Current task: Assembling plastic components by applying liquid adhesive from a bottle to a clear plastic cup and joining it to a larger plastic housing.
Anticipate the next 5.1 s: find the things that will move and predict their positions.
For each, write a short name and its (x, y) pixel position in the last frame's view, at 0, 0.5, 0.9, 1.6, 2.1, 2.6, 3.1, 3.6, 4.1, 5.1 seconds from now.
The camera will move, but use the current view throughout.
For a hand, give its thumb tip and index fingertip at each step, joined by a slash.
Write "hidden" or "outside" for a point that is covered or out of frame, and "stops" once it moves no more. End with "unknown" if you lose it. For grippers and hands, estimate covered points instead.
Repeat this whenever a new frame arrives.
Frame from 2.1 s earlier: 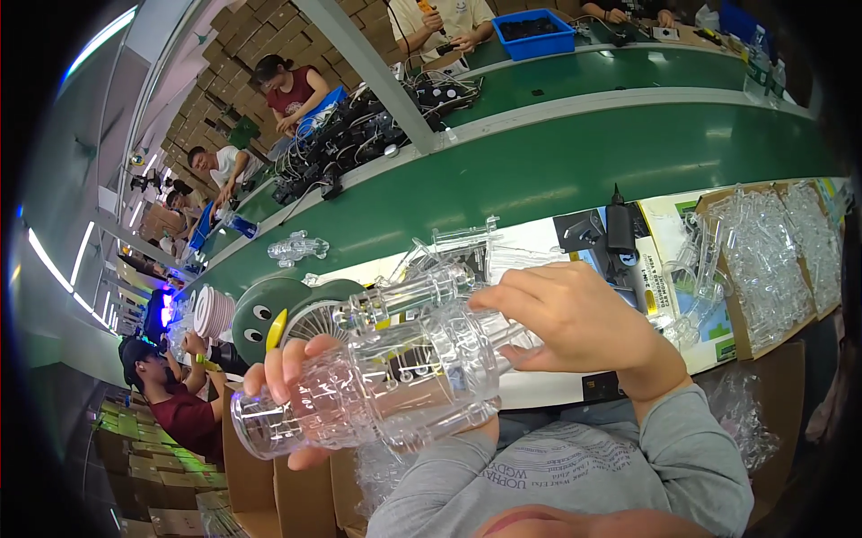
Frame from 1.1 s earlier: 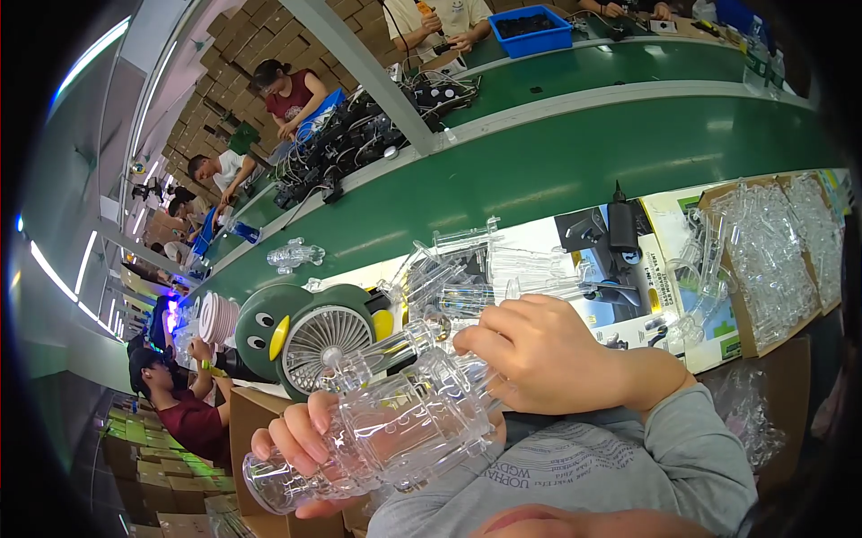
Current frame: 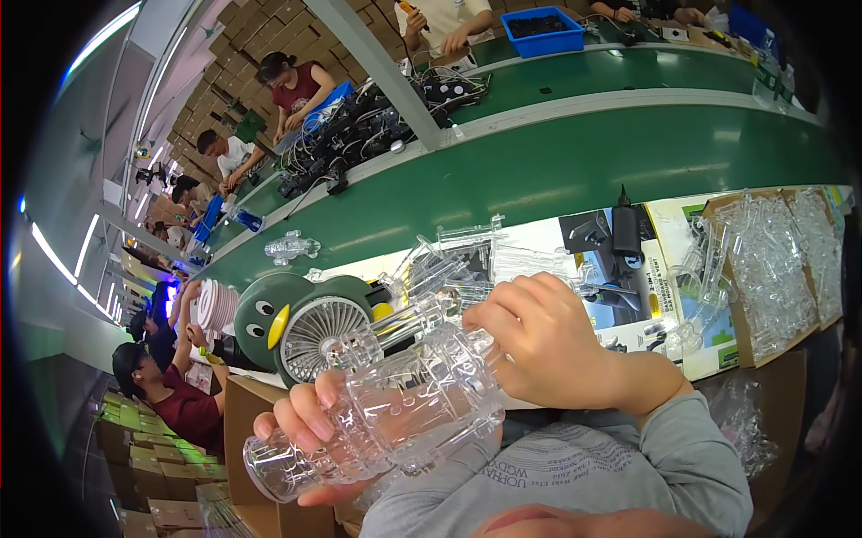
large clear plastic housing with side tubes: (411, 397) (408, 411) (411, 402) (390, 416) (383, 419) (394, 410) (389, 418) (388, 419) (335, 375) (532, 170)
left hand: (314, 518)/(253, 430) (320, 528)/(253, 446) (321, 523)/(252, 441) (319, 521)/(252, 440) (316, 523)/(250, 440) (318, 516)/(253, 435) (316, 520)/(254, 444) (317, 519)/(254, 443) (283, 380)/(254, 295) (266, 362)/(259, 361)
right hand: (509, 342)/(484, 324) (507, 348)/(484, 330) (509, 349)/(487, 327) (508, 354)/(486, 329) (508, 353)/(486, 331) (514, 346)/(495, 324) (509, 353)/(489, 332) (512, 352)/(492, 331) (519, 294)/(510, 260) (580, 176)/(569, 152)

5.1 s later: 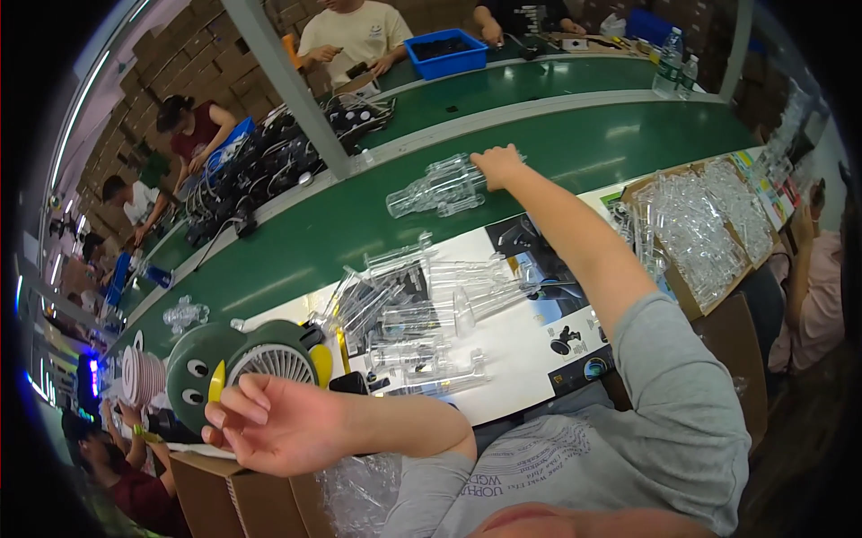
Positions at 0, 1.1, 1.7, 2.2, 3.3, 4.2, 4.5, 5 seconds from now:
large clear plastic housing with side tubes: (451, 186) (431, 201) stops
clear plastic cup with tubes: (401, 254) (396, 262) (383, 257) (317, 211) (324, 324) (405, 230) (419, 214) (477, 211)
black glue bottle with nozzle: (554, 225) (554, 225) (554, 225) (554, 225) (550, 227) (576, 165) (592, 187) (584, 217)
left hand: (221, 435)/(212, 435) (232, 432)/(220, 430) (231, 429)/(220, 429) (352, 275)/(249, 235) (359, 283)/(289, 233) (418, 235)/(358, 210) (428, 231)/(360, 200) (440, 231)/(368, 199)
right hand: (493, 187)/(480, 165) (416, 271)/(400, 246) (412, 264)/(397, 237) (380, 256)/(371, 177) (552, 226)/(538, 224) (567, 166)/(558, 124) (592, 185)/(564, 143) (586, 224)/(551, 173)

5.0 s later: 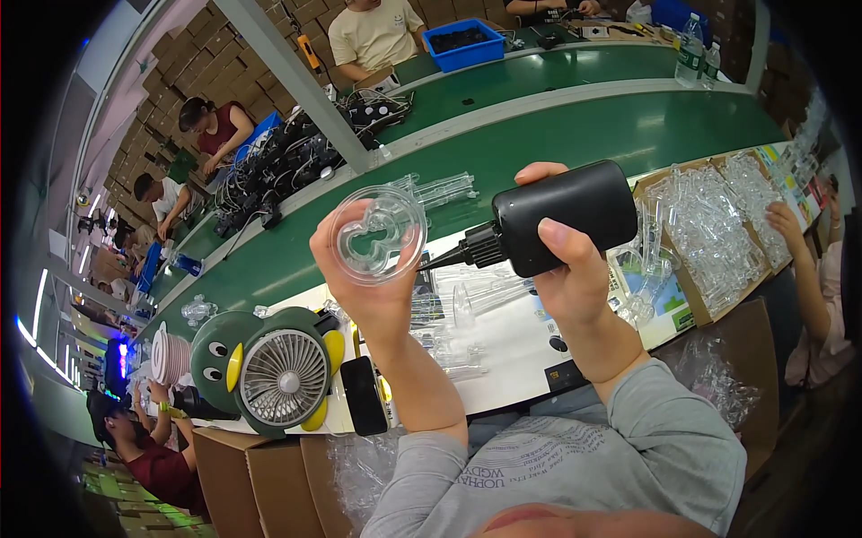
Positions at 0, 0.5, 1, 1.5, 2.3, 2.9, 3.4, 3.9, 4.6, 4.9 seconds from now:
clear plastic cup with tubes: (377, 237) (376, 249) (375, 260) (376, 267) (372, 278) (373, 274) (375, 267) (372, 275) (377, 269) (372, 286)
black glue bottle with nozzle: (558, 219) (545, 220) (541, 220) (538, 219) (553, 225) (568, 235) (574, 241) (578, 236) (566, 228) (567, 229)
left hand: (421, 232)/(352, 206) (419, 241)/(352, 225) (419, 239)/(345, 238) (419, 240)/(345, 248) (408, 243)/(340, 256) (418, 242)/(339, 247) (423, 242)/(334, 235) (416, 243)/(331, 246) (422, 251)/(346, 226) (413, 241)/(336, 244)
right hand: (549, 229)/(522, 175) (539, 225)/(516, 175) (537, 230)/(506, 182) (538, 219)/(503, 183) (547, 230)/(515, 186) (553, 245)/(535, 184) (555, 251)/(543, 186) (559, 244)/(546, 181) (556, 239)/(535, 184) (558, 242)/(536, 185)

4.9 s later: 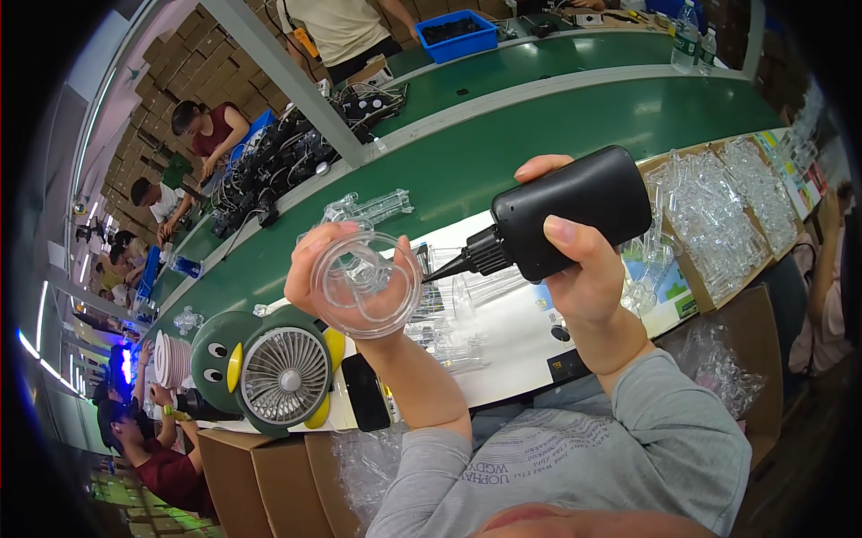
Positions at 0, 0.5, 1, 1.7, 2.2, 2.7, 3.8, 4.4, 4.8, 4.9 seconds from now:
clear plastic cup with tubes: (366, 281) (374, 267) (373, 271) (373, 258) (374, 260) (377, 271) (392, 281) (337, 234) (352, 227) (349, 231)
black glue bottle with nozzle: (564, 215) (571, 213) (572, 213) (571, 209) (580, 207) (572, 205) (584, 202) (580, 203) (580, 202) (586, 201)
left hand: (407, 233)/(328, 239) (394, 242)/(342, 217) (421, 243)/(341, 224) (420, 259)/(344, 228) (401, 285)/(323, 232) (368, 285)/(335, 227) (371, 295)/(348, 243) (323, 253)/(293, 221) (336, 242)/(308, 214) (331, 244)/(309, 214)
right hand: (555, 229)/(531, 171) (561, 222)/(536, 162) (559, 225)/(534, 165) (560, 221)/(535, 164) (571, 218)/(548, 157) (561, 216)/(540, 163) (573, 213)/(550, 156) (554, 207)/(552, 150) (558, 205)/(558, 146) (565, 204)/(564, 142)

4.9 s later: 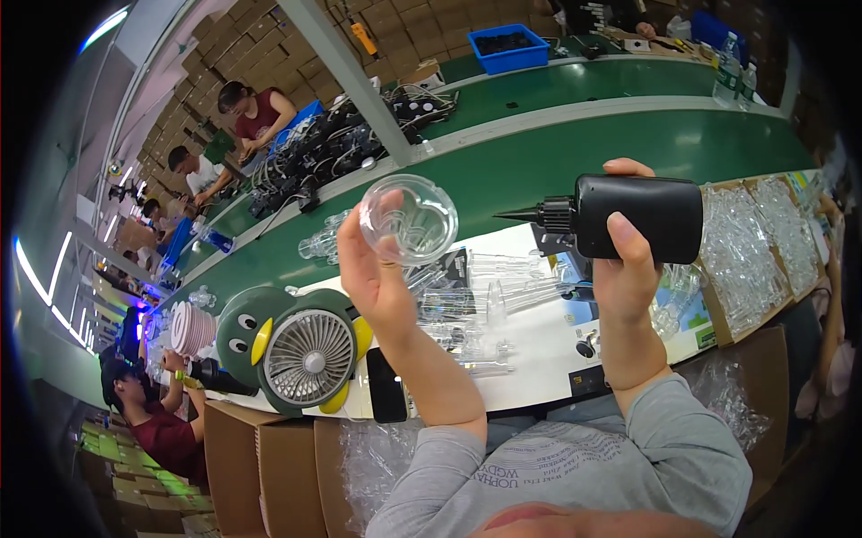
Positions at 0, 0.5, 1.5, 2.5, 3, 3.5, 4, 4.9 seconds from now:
clear plastic cup with tubes: (407, 221) (413, 230) (426, 242) (425, 242) (426, 243) (423, 244) (408, 238) (380, 237)
black glue bottle with nozzle: (629, 219) (635, 246) (628, 239) (628, 242) (628, 241) (628, 243) (628, 245) (597, 221)
left hand: (389, 231)/(369, 200) (395, 234)/(380, 200) (408, 251)/(392, 206) (407, 255)/(389, 207) (408, 251)/(390, 206) (406, 252)/(389, 207) (388, 249)/(369, 206) (356, 248)/(348, 211)
right hand: (611, 219)/(613, 164) (601, 268)/(620, 185) (587, 261)/(610, 178) (580, 274)/(606, 188) (579, 273)/(605, 187) unknown

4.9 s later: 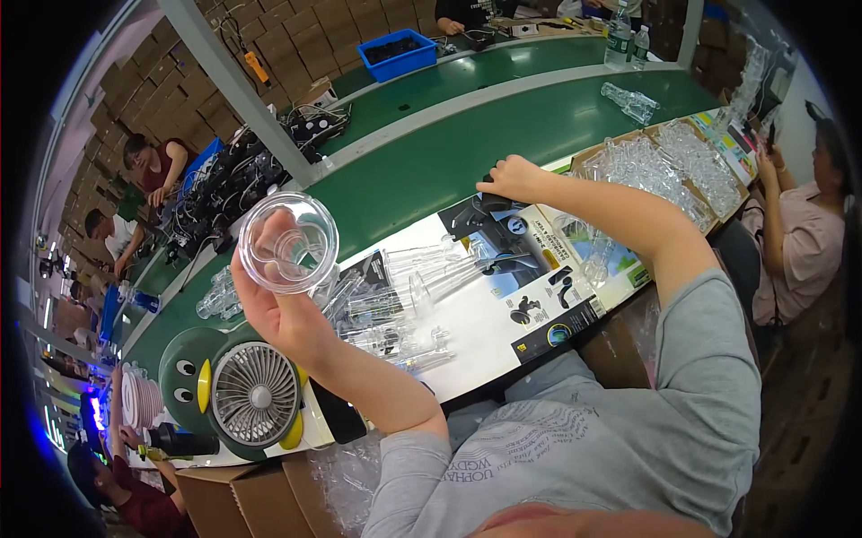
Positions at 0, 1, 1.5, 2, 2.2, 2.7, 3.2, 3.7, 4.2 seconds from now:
clear plastic cup with tubes: (288, 243) (346, 216) (366, 200) (378, 199) (377, 199) (376, 200) (378, 204) stops
left hand: (266, 257)/(254, 225) (324, 227)/(302, 197) (351, 211)/(327, 184) (357, 209)/(339, 179) stops
right hand: (497, 187)/(485, 185) (375, 255)/(383, 220) (382, 255)/(373, 186) (395, 257)/(382, 187) (397, 256)/(385, 187) unknown

